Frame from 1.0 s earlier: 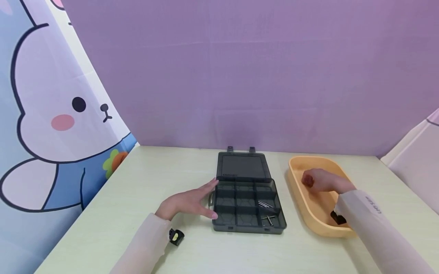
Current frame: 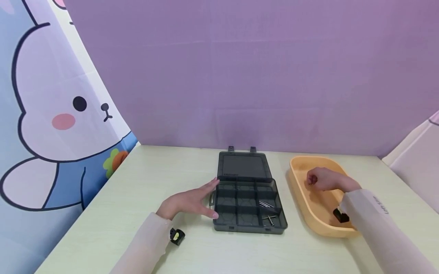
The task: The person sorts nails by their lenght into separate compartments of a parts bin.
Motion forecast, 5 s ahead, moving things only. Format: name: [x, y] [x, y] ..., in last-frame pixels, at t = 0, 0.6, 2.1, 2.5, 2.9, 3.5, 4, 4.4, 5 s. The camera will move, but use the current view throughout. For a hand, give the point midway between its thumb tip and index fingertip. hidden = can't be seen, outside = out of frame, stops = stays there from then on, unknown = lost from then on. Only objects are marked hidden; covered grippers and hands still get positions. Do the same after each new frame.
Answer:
short brass nail: hidden [312, 182] [293, 187] [285, 193] [280, 199] [275, 205] [273, 209] hidden hidden
right hand: [311, 187] [311, 184] [296, 191] [288, 195] [281, 200] [275, 205] [275, 208] [273, 209] [276, 203]

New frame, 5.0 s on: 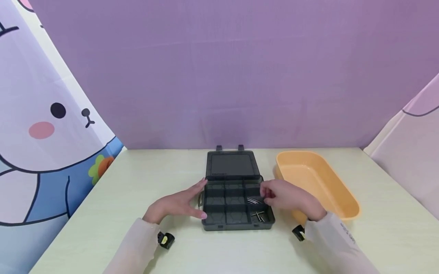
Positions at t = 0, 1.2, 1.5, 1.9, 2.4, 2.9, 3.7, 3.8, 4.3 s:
right hand: [264, 199] [263, 179] [262, 171] [262, 161] [265, 154] [262, 159] [259, 156] stops

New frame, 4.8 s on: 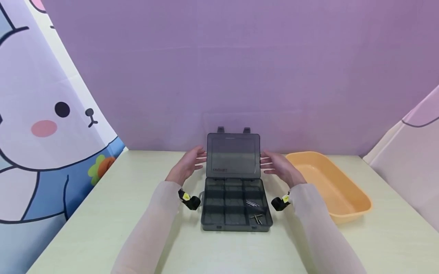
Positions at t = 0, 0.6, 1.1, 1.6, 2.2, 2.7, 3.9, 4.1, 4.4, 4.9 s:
left hand: [202, 149] [204, 145] [203, 146] [202, 150] [205, 167] [206, 177] [206, 194] [207, 194] [207, 194] [219, 190]
right hand: [261, 154] [264, 146] [267, 149] [268, 155] [267, 168] [266, 179] [261, 194] [261, 194] [261, 193] [252, 197]

